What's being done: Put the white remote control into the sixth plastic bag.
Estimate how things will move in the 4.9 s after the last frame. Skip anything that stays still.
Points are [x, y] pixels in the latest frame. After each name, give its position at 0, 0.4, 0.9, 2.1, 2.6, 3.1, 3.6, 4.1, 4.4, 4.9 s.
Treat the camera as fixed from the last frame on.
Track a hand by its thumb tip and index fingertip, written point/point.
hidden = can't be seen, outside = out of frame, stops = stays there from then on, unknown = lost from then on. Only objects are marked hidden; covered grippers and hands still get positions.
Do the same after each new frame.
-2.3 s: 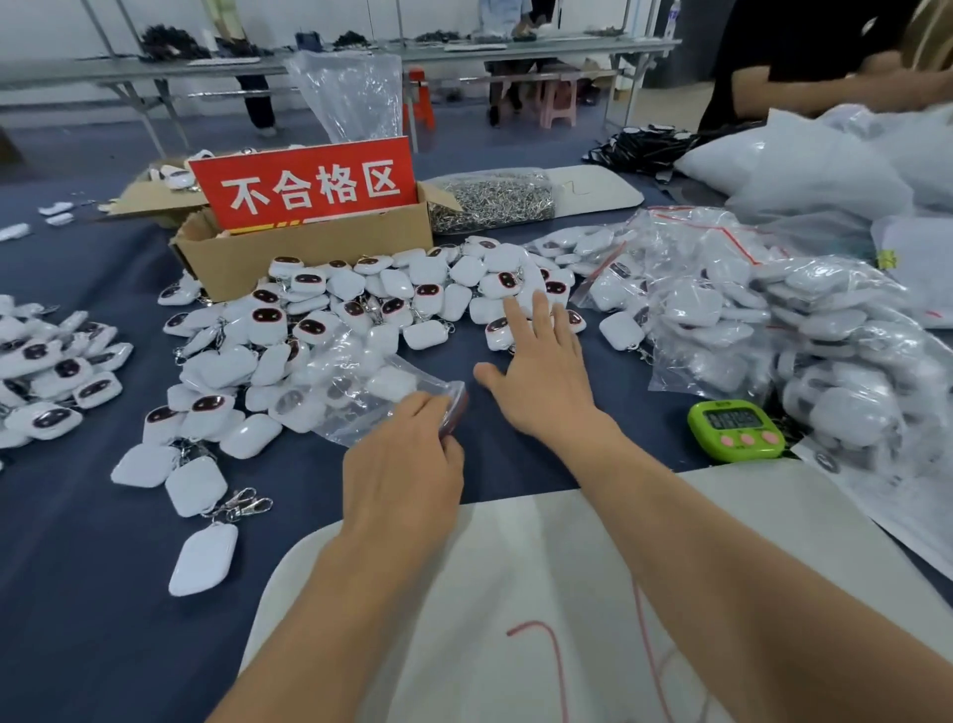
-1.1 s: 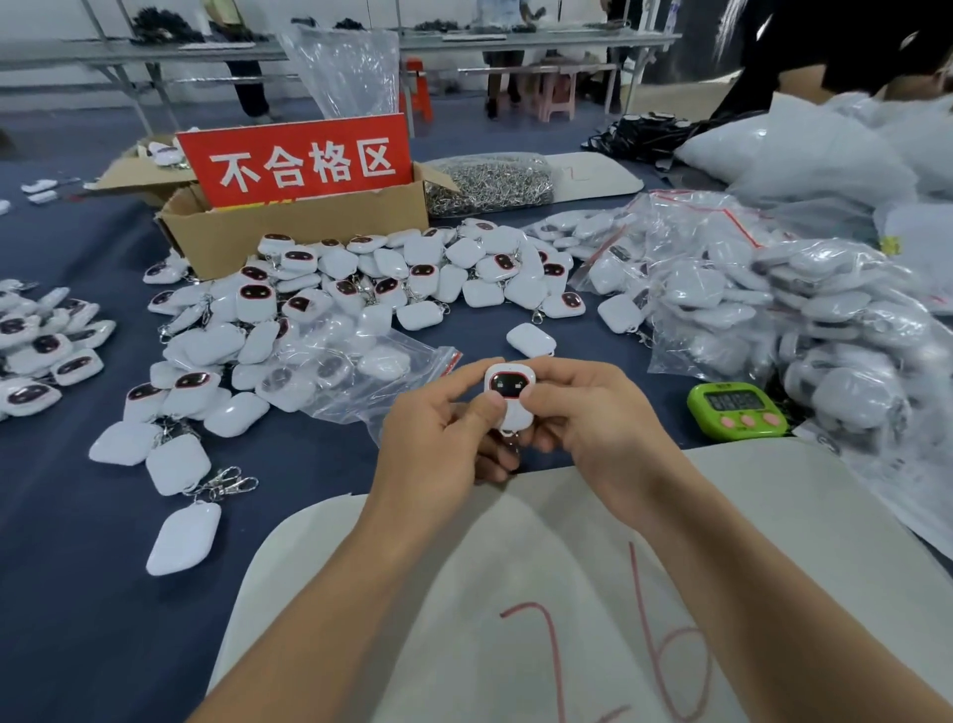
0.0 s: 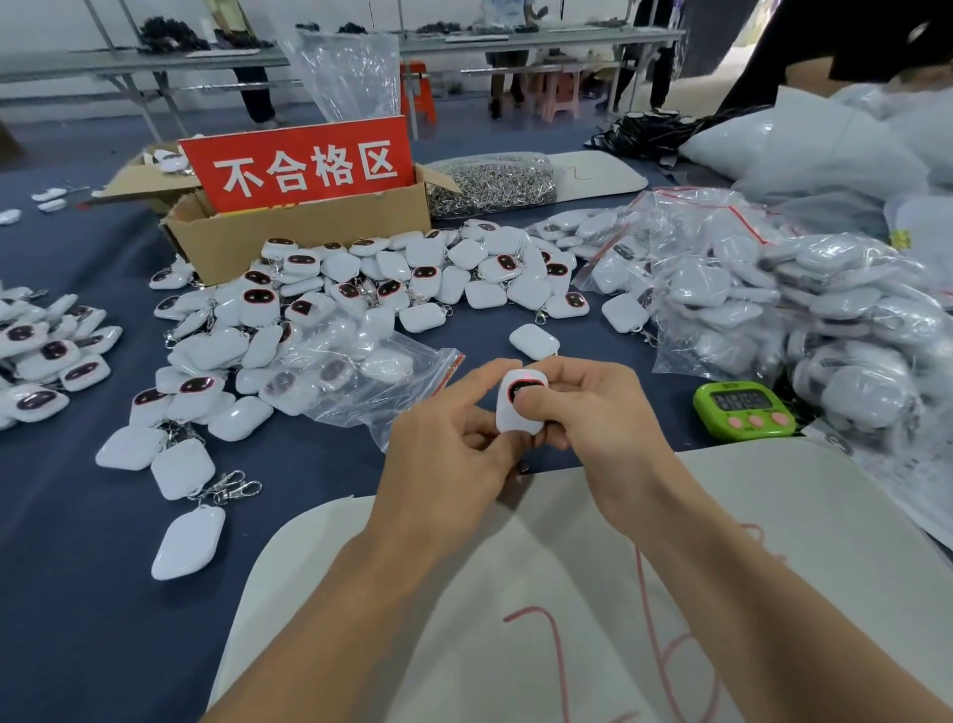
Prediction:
transparent zip plastic bag: [365, 379] [365, 379] [365, 379] [365, 379] [352, 381] [427, 345] [462, 339] [314, 321] [427, 348] [411, 374]
white keychain remote control: [521, 401] [505, 404] [505, 405] [511, 405] [537, 370] [491, 402] hidden hidden hidden hidden
white keychain remote control: [533, 341] [533, 341] [533, 341] [533, 341] [533, 341] [533, 341] [533, 341] [533, 341] [525, 354] [531, 371]
left hand: [524, 432]/[538, 362] [517, 429]/[535, 386] [515, 433]/[537, 392] [494, 409]/[539, 392] [406, 389]/[404, 396] [465, 383]/[484, 365] [492, 396]/[522, 367] [248, 300]/[275, 287] [426, 363]/[442, 343] [489, 411]/[471, 380]
right hand: [516, 405]/[508, 401] [512, 421]/[489, 409] [518, 429]/[489, 408] [498, 434]/[493, 406] [529, 382]/[526, 366] [487, 408]/[478, 416] [515, 424]/[490, 440] [498, 407]/[504, 352] [528, 376]/[528, 349] [513, 404]/[524, 372]

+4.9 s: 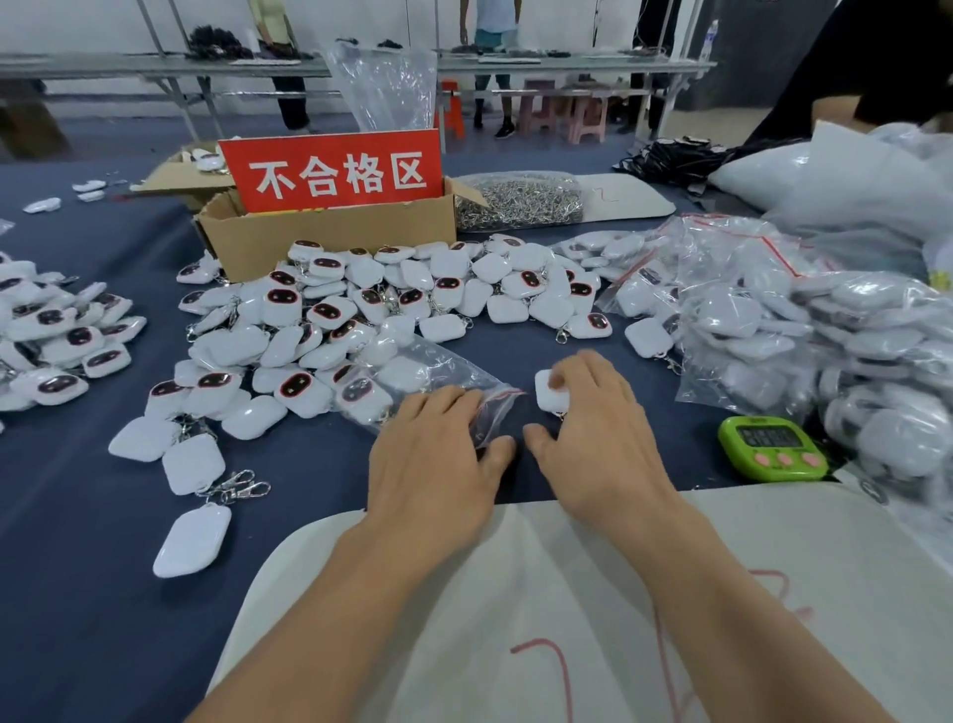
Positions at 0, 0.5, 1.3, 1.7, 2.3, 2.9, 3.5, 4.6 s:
white keychain remote control: [552, 391] [554, 405] [522, 411] [508, 409] [501, 404] [517, 410] [531, 402] [513, 392]
left hand: [505, 429]/[488, 395] [495, 411]/[470, 358] [509, 409]/[523, 369] [507, 399]/[514, 368] [497, 376]/[511, 374] [508, 384]/[523, 380] [508, 411]/[521, 379] [490, 378]/[507, 389]
right hand: [530, 422]/[543, 391] [581, 388]/[544, 372] [526, 410]/[508, 393] [525, 417]/[496, 387] [513, 426]/[490, 388] [509, 430]/[489, 410] [539, 402]/[533, 375] [523, 414]/[521, 437]

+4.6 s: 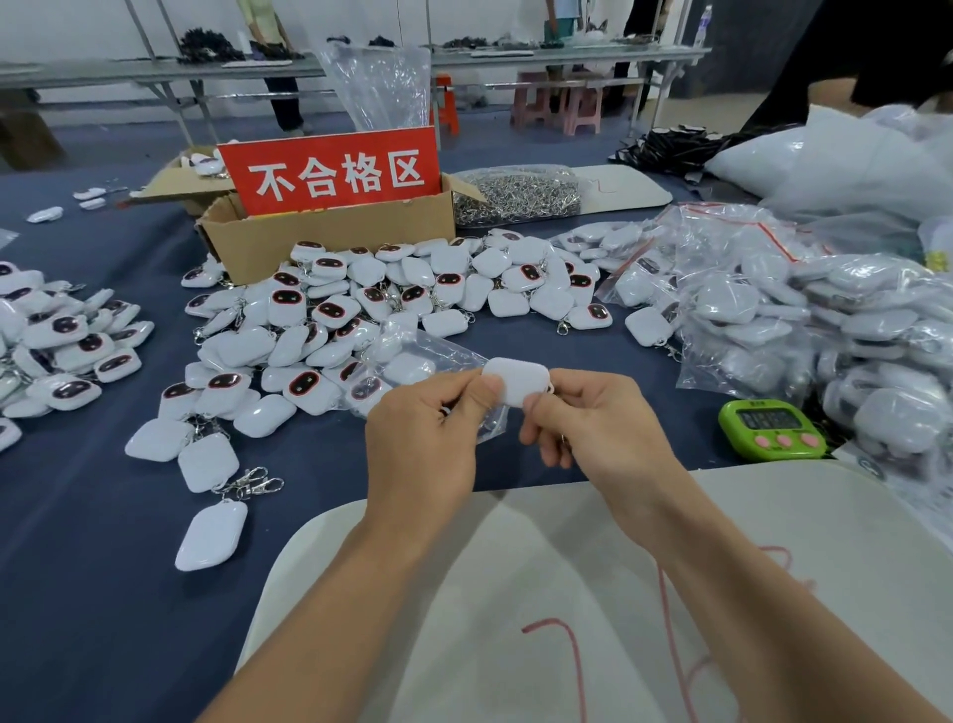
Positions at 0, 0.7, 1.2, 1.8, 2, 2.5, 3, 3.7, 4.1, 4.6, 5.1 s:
transparent zip plastic bag: [420, 379] [431, 381] [462, 384] [408, 300] [394, 404] stops
white keychain remote control: [517, 382] [506, 402] hidden hidden hidden hidden hidden hidden hidden hidden hidden
white keychain remote control: [408, 368] [408, 368] [408, 368] [408, 368] [408, 368] [447, 361] [452, 362] [530, 376] [533, 408] [552, 391] [534, 409]
left hand: [494, 370]/[511, 380] [471, 394]/[478, 403] [420, 352]/[440, 346] [366, 275]/[383, 267] [471, 433]/[469, 385] [459, 425]/[451, 386] [497, 435]/[490, 428] [498, 421]/[522, 383] [498, 430]/[529, 428] [523, 396]/[519, 359] [505, 405]/[521, 377]
right hand: [527, 404]/[526, 426] [507, 398]/[519, 410] [536, 385]/[527, 381] [557, 384]/[539, 385] [477, 403]/[463, 356] [494, 377]/[480, 370] [511, 395]/[464, 364] [526, 413]/[517, 396] [520, 424]/[528, 375] [566, 378]/[532, 385] [532, 410]/[524, 410]

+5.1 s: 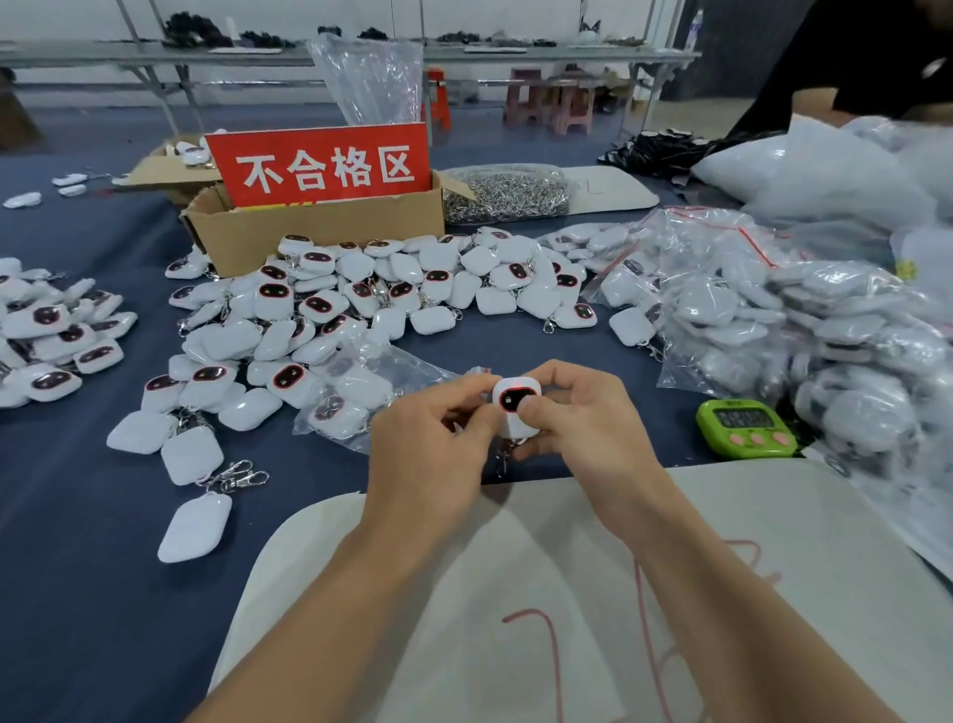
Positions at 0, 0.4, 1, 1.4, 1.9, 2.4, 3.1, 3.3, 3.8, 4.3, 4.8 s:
transparent zip plastic bag: [375, 397] [375, 397] [375, 397] [375, 397] [375, 397] [375, 397] [379, 398] [385, 394] [416, 394] [293, 330] [352, 431]
white keychain remote control: [517, 405] [518, 404] [518, 397] [514, 392] [508, 396] [504, 399] [500, 388] [512, 382] hidden hidden hidden
left hand: [490, 401]/[506, 375] [493, 402]/[508, 371] [489, 394]/[515, 373] [487, 392]/[509, 377] [487, 394]/[494, 363] [494, 407]/[502, 365] [467, 378]/[477, 367] [475, 411]/[478, 368] [484, 414]/[522, 374] [217, 307]/[224, 225] [471, 432]/[484, 358]
right hand: [517, 407]/[508, 407] [514, 411]/[503, 404] [511, 423]/[498, 396] [510, 409]/[506, 382] [512, 394]/[511, 386] [523, 384]/[498, 390] [519, 391]/[506, 398] [526, 387]/[527, 380] [495, 426]/[464, 446] [557, 406]/[518, 387] [520, 390]/[485, 360]

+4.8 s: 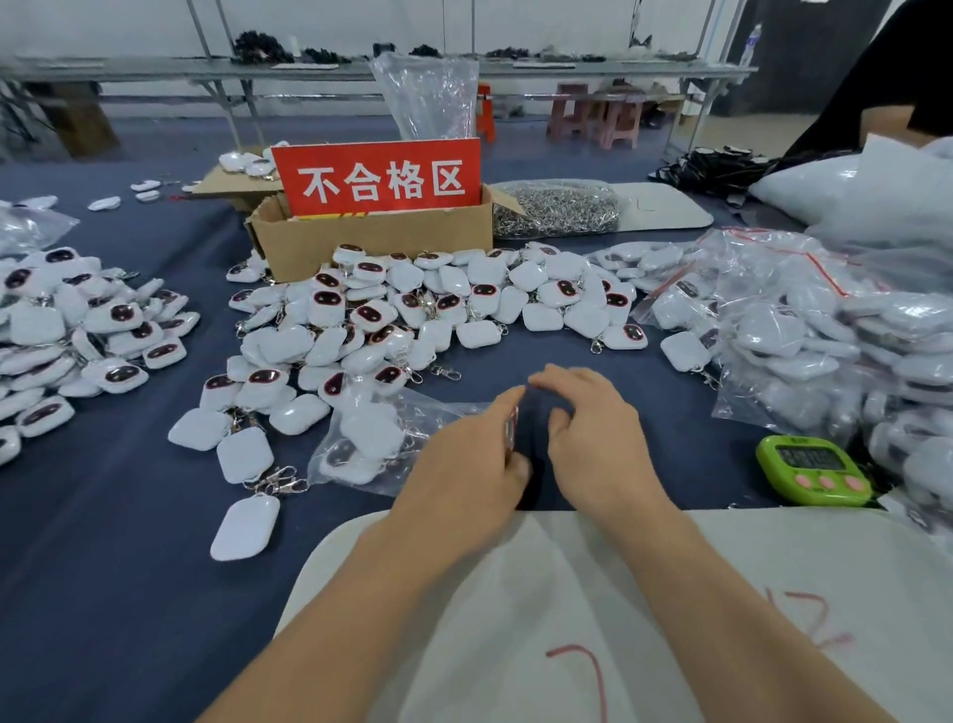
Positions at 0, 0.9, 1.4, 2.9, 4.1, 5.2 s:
transparent zip plastic bag: [399, 443] [385, 442] [395, 448] [395, 448] [395, 448] [425, 439]
white keychain remote control: [478, 334] [522, 385] [589, 449] [566, 439] [581, 429] [575, 433]
left hand: [515, 451]/[532, 377] [500, 432]/[495, 365] [569, 436]/[583, 401] [561, 420]/[563, 402] [537, 431]/[550, 399] [524, 425]/[535, 351]
right hand: [566, 411]/[531, 377] [518, 385]/[511, 373] [592, 416]/[560, 430] [558, 462]/[532, 438] [588, 423]/[590, 398] [582, 422]/[587, 433]

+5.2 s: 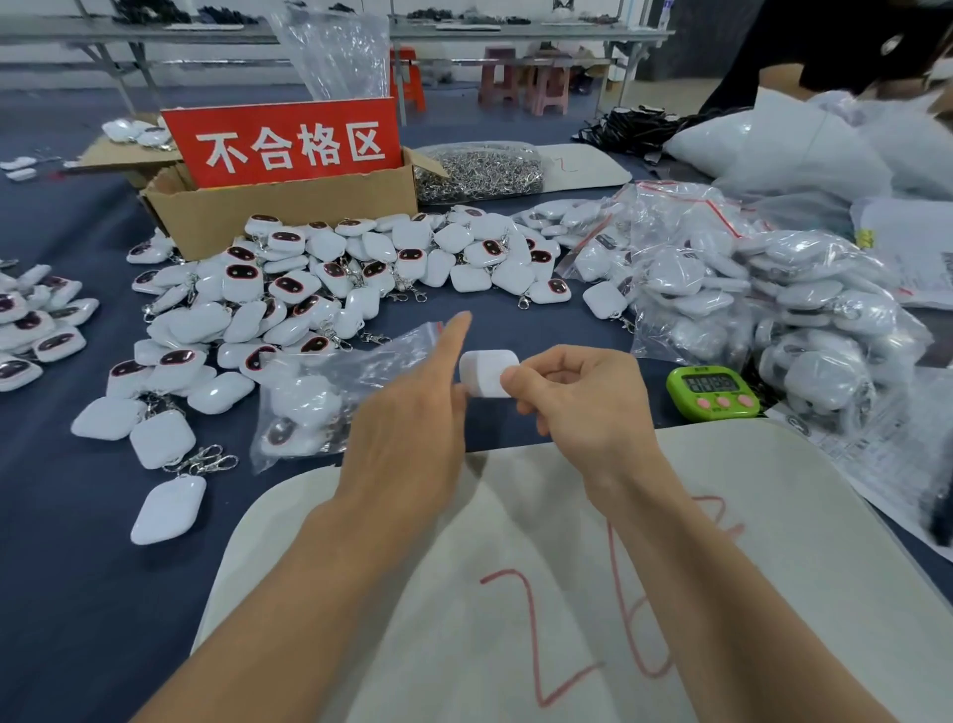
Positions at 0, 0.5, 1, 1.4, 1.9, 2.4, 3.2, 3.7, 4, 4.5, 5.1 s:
transparent zip plastic bag: [345, 395] [404, 399] [311, 312] [358, 390] [348, 395] stops
white keychain remote control: [548, 291] [548, 291] [548, 291] [548, 291] hidden hidden [534, 379] [505, 374] [491, 383] [499, 369] [486, 373]
left hand: [451, 377]/[455, 305] [487, 375]/[503, 306] [245, 214]/[203, 139] [487, 391]/[490, 332] [499, 393]/[488, 339] [493, 404]/[493, 352] [490, 396]/[498, 355] [495, 378]/[505, 347] [478, 357]/[478, 334] [479, 360]/[509, 333] [486, 354]/[493, 344]
right hand: [504, 369]/[509, 378] [482, 401]/[464, 423] [536, 384]/[519, 362] [541, 362]/[528, 318] [493, 314]/[528, 273] [520, 331]/[535, 311] [543, 361]/[523, 337] [509, 344]/[493, 339] [490, 365]/[477, 388] [501, 375]/[492, 371] [487, 390]/[476, 380]

